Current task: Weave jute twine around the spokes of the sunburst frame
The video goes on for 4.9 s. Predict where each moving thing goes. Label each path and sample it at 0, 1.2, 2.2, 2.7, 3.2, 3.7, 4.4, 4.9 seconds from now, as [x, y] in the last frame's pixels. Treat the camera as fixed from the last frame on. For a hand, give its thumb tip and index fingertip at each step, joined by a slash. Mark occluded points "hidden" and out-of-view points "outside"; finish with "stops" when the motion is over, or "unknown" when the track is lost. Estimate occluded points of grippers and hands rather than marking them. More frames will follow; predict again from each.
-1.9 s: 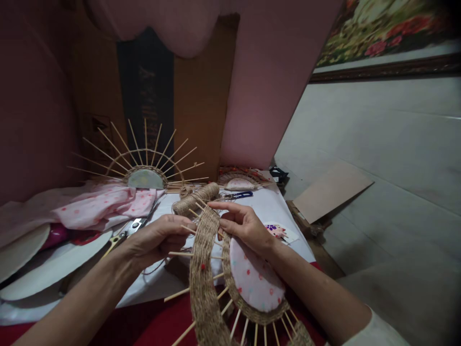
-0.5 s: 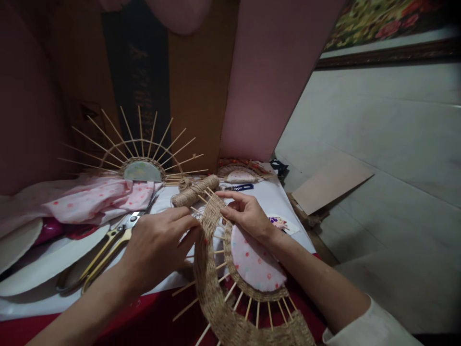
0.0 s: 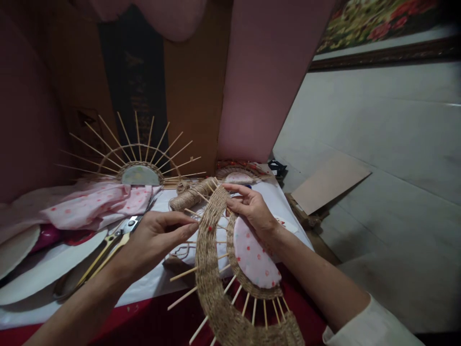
woven sunburst frame with pink dotted center: [233, 264] [231, 257] [225, 267] [227, 258] [230, 250] [236, 248] [231, 245] [228, 245]
left hand: [199, 227]/[202, 231] [186, 232]/[196, 230] [194, 224]/[192, 226] [194, 235]/[195, 240] [191, 234]/[198, 232] [195, 220]/[197, 239] [202, 224]/[202, 228] [191, 228]/[191, 229]
right hand: [225, 202]/[222, 186] [229, 197]/[228, 183] [222, 204]/[221, 189] [229, 196]/[230, 184] [237, 189]/[238, 178] [244, 183]/[244, 172] [246, 183]/[247, 173] [241, 187]/[243, 177]

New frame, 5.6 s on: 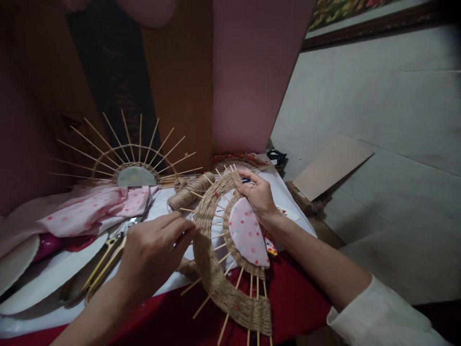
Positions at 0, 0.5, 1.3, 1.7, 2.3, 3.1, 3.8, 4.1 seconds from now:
woven sunburst frame with pink dotted center: [226, 242] [233, 230] [235, 231] [233, 228] [232, 219] stops
jute twine strand: [194, 225] [199, 224] [202, 221] [200, 219] [196, 221] [203, 227] [204, 232] [203, 231]
left hand: [194, 227]/[191, 232] [193, 233]/[198, 234] [187, 237]/[197, 225] [196, 227]/[199, 216] [190, 231]/[197, 223] [199, 235]/[202, 235] [212, 236]/[206, 249] [207, 230]/[209, 239]
right hand: [234, 183]/[236, 173] [242, 177]/[244, 169] [245, 175]/[247, 166] [247, 174]/[249, 167] [252, 172]/[255, 165] stops

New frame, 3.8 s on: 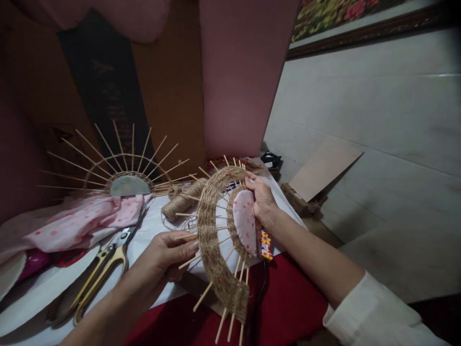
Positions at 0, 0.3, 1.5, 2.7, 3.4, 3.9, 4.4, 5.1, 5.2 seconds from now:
woven sunburst frame with pink dotted center: [228, 229] [228, 226] [232, 211] [232, 207] [235, 201] [235, 200] [229, 202] [222, 185] [222, 183]
jute twine strand: [197, 240] [196, 239] [200, 238] [203, 238] [207, 242] [204, 249] [207, 244] [187, 227] [186, 227]
left hand: [204, 244]/[198, 257] [200, 238]/[202, 247] [196, 247]/[200, 250] [200, 245]/[204, 243] [203, 252]/[206, 256] [198, 255]/[201, 262] [202, 256]/[208, 255] [183, 236]/[189, 232] [185, 237]/[187, 236]
right hand: [243, 180]/[245, 170] [246, 178]/[249, 171] [258, 175]/[262, 169] [256, 181]/[259, 174] [259, 182]/[263, 179] [265, 175]/[268, 170] [257, 175]/[258, 179] [220, 193]/[217, 193] [220, 193]/[220, 191]

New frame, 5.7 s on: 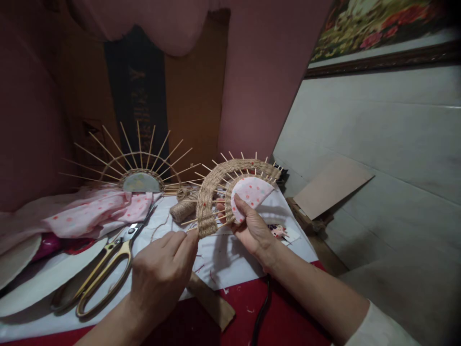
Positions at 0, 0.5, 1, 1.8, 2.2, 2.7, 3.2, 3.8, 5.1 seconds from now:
jute twine strand: [197, 231] [207, 229] [207, 236] [203, 231] [197, 229] [194, 227] [198, 230] [198, 232] [201, 233]
left hand: [195, 240]/[198, 238] [194, 243]/[207, 232] [202, 247]/[213, 238] [197, 240]/[203, 237] [194, 234]/[194, 235] [191, 232]/[192, 230] [198, 234]/[196, 235] [203, 229]/[191, 242] [199, 237]/[201, 236]
right hand: [232, 197]/[230, 196] [242, 191]/[240, 190] [242, 190]/[238, 191] [240, 191]/[238, 190] [238, 192]/[234, 194] [239, 192]/[236, 192] [240, 192]/[237, 194] [237, 196]/[233, 196] [228, 202]/[226, 202]

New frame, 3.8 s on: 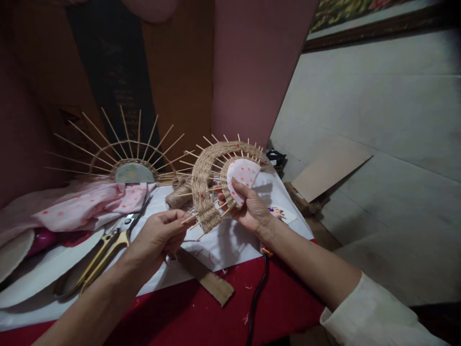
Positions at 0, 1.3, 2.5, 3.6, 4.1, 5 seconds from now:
woven sunburst frame with pink dotted center: [225, 178] [221, 180] [217, 188] [213, 191] stops
jute twine strand: [192, 219] [196, 220] [189, 212] [185, 213] [175, 204] [171, 201]
left hand: [197, 216]/[186, 229] [194, 224]/[196, 223] [191, 212]/[185, 219] [184, 218]/[186, 217] [174, 208]/[174, 208] [169, 205]/[167, 204]
right hand: [231, 181]/[228, 182] [223, 188]/[220, 188] [225, 186]/[221, 190] [218, 195]/[215, 195] [220, 195]/[214, 199] [223, 192]/[217, 195]

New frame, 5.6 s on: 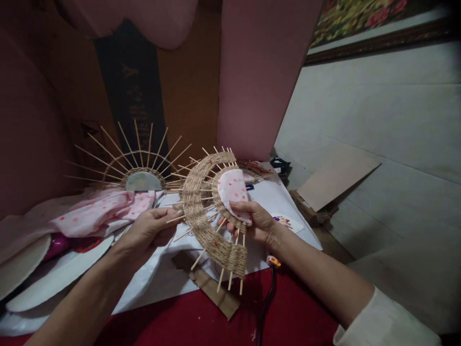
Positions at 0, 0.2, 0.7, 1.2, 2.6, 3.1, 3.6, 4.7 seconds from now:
woven sunburst frame with pink dotted center: [215, 204] [214, 205] [215, 204] [215, 204] [211, 210] [214, 212] [215, 212] [213, 217]
jute twine strand: [180, 211] [178, 212] [181, 209] [185, 220] [174, 212] stops
left hand: [185, 215]/[169, 229] [182, 214]/[166, 225] [181, 208]/[176, 222] [190, 224]/[188, 225] [180, 210]/[165, 228] [171, 217]/[173, 220] [172, 213]/[172, 212] [173, 212]/[169, 212]
right hand: [230, 204]/[223, 212] [228, 206]/[220, 214] [229, 206]/[221, 212] [227, 208]/[220, 215] [232, 211]/[224, 225] [235, 210]/[225, 224] [236, 213]/[227, 226] [238, 219]/[228, 232]

